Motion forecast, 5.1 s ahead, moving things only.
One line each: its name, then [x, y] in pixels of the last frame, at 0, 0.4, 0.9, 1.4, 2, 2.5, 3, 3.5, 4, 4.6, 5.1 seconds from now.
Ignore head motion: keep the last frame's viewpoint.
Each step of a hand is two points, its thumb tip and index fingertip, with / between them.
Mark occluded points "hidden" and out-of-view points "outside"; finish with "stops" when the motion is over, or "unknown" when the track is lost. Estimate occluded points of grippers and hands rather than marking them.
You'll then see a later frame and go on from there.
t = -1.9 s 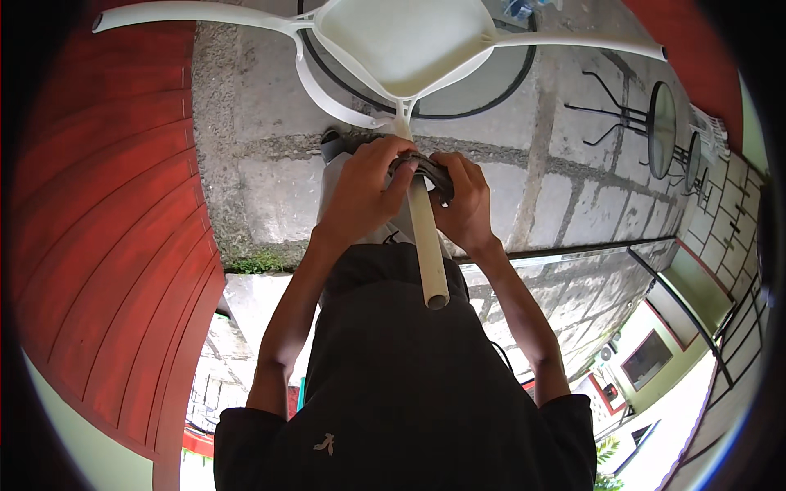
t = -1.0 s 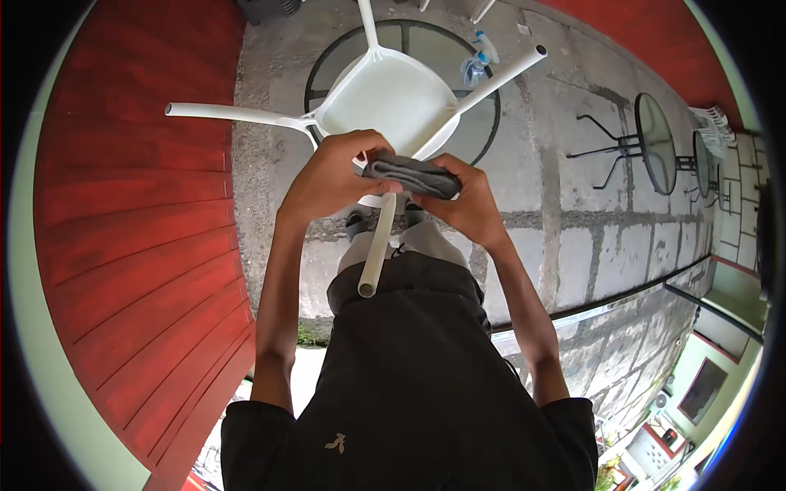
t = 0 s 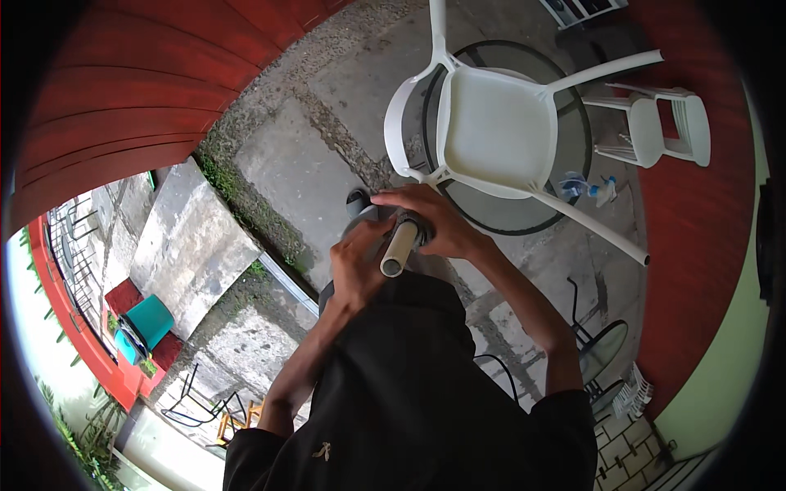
gray cleaning cloth: [414, 227] [411, 234] [413, 287] [441, 287] [442, 262] [451, 271] [438, 285] [443, 279] [449, 280] [425, 319] [458, 261]
left hand: [390, 248]/[390, 222] [440, 222]/[423, 197] [442, 191]/[435, 199] [445, 191]/[440, 202] [444, 200]/[439, 195] [461, 219]/[455, 209] [456, 211]/[448, 213] [457, 207]/[450, 208] [461, 212]/[453, 214] [458, 226]/[454, 226] [460, 226]/[454, 225]
right hand: [410, 237]/[392, 211] [410, 249]/[392, 230] [392, 295]/[384, 281] [422, 297]/[412, 293] [402, 238]/[408, 244] [439, 283]/[439, 271] [408, 274]/[419, 277] [405, 263]/[419, 269] [423, 260]/[434, 268] [420, 310]/[424, 309] [456, 292]/[464, 262]

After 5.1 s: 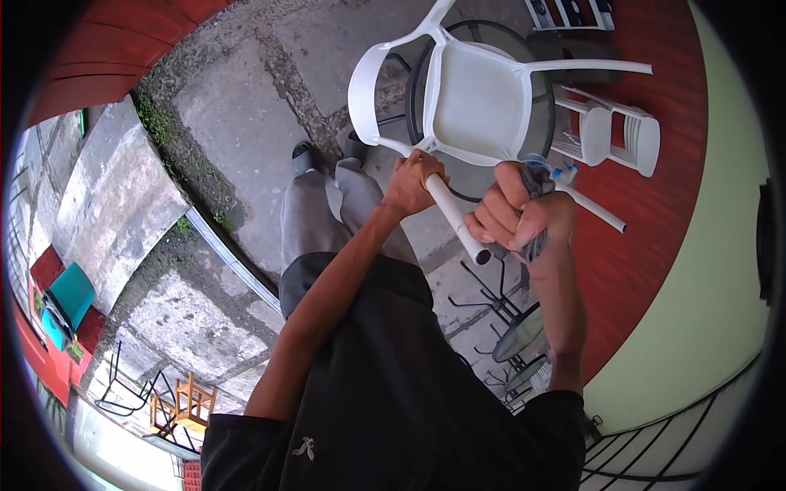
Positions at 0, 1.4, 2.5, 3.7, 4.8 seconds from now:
gray cleaning cloth: [534, 203] [399, 165] [451, 214] [438, 180] [396, 234]
left hand: [447, 184]/[439, 182] [390, 148]/[387, 130] [428, 162]/[419, 148] [420, 163]/[417, 146] [361, 219]/[365, 200]
right hand: [536, 231]/[534, 205] [391, 174]/[371, 168] [462, 199]/[439, 221] [452, 166]/[443, 175] [385, 250]/[400, 232]

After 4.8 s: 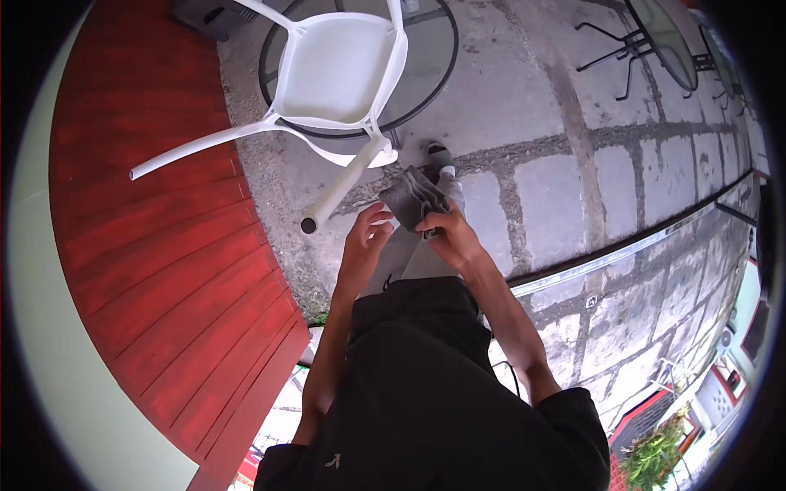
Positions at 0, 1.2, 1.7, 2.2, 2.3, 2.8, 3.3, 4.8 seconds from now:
gray cleaning cloth: [413, 200] [387, 148] [377, 154] [303, 222] [345, 178] [360, 166] [360, 169] [411, 169]
left hand: [390, 228]/[386, 212] [257, 155]/[280, 125] [276, 153]/[300, 127] [275, 153]/[293, 122] [275, 157]/[294, 123] [280, 152]/[300, 121] [278, 145]/[301, 118] [343, 152]/[354, 133]
right hand: [421, 218]/[418, 192] [390, 143]/[393, 140] [376, 151]/[377, 148] [319, 239]/[308, 206] [348, 188]/[344, 165] [359, 162]/[353, 166] [358, 164]/[348, 167] [406, 170]/[409, 167]

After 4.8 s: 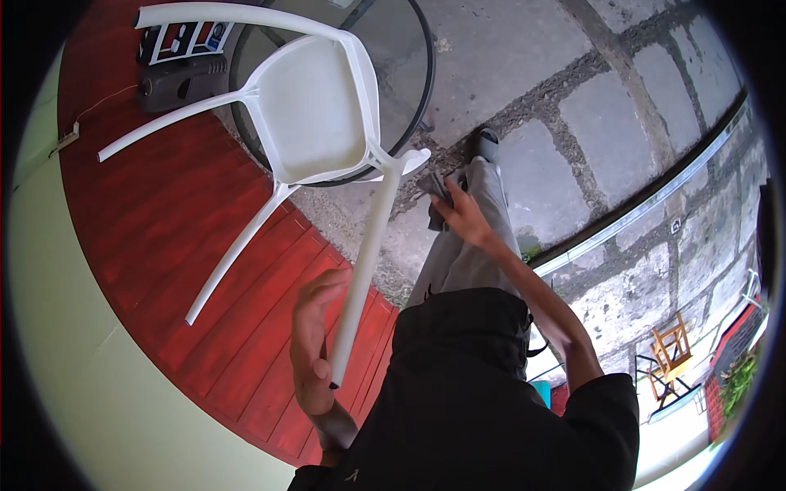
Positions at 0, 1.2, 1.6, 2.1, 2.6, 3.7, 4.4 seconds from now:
gray cleaning cloth: [437, 194] [396, 190] [378, 239] [397, 203] [381, 184] [417, 171] [386, 149]
left hand: [313, 353]/[329, 275] [346, 106]/[345, 103] [344, 102]/[342, 99] [348, 104]/[346, 102] [357, 113]/[354, 110] [372, 87]/[367, 86] [375, 83]/[368, 80]
right hand: [432, 200]/[435, 191] [397, 193]/[395, 182] [380, 246]/[371, 222] [391, 208]/[386, 197] [386, 187]/[399, 179] [420, 168]/[432, 160] [385, 156]/[384, 154]

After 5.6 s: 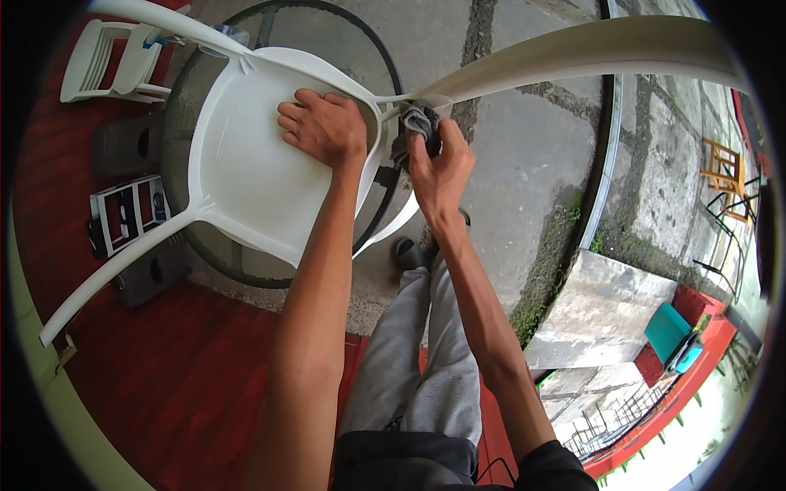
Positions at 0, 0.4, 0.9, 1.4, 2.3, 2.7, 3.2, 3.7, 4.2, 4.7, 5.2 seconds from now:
gray cleaning cloth: [416, 129] [399, 118] [412, 120] [427, 131] [399, 127] [388, 143] [397, 162] [411, 172] [406, 218] [337, 234] [341, 238]
left hand: [323, 99]/[312, 105] [324, 99]/[315, 103] [324, 99]/[315, 106] [325, 98]/[315, 103] [322, 96]/[309, 103] [322, 95]/[311, 102] [323, 95]/[313, 100] [326, 98]/[315, 103] [379, 254]/[359, 220] [304, 243]/[320, 243] [330, 262]/[342, 233]
right hand: [420, 131]/[437, 139] [398, 124]/[417, 136] [413, 124]/[425, 137] [425, 125]/[421, 130] [396, 133]/[405, 139] [405, 142]/[407, 152] [407, 170]/[404, 174] [414, 174]/[415, 167] [405, 234]/[406, 200] [385, 226]/[376, 209] [341, 265]/[353, 224]

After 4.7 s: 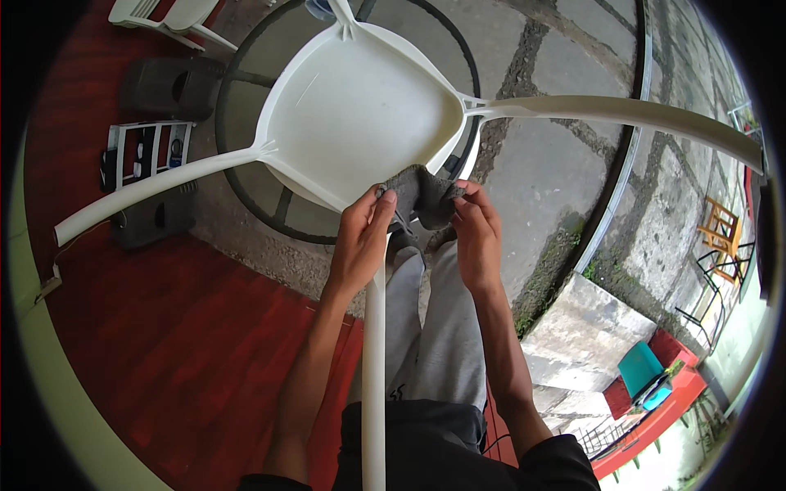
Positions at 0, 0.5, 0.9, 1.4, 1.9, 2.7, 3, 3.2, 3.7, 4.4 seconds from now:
gray cleaning cloth: [420, 196] [424, 200] [463, 190] [442, 187] [460, 143] [452, 153] [456, 139] [467, 117] [439, 164] [468, 125]
left hand: [395, 196]/[403, 200] [419, 216]/[426, 196] [394, 166]/[396, 154] [406, 142]/[404, 139] stops
right hand: [460, 199]/[453, 184] [417, 223]/[431, 192] [467, 182]/[473, 174] [440, 179]/[441, 180] [460, 139]/[466, 133] [453, 158]/[457, 146] [460, 142]/[464, 130] [470, 121]/[475, 108] [439, 172]/[444, 158] [471, 134]/[471, 120]

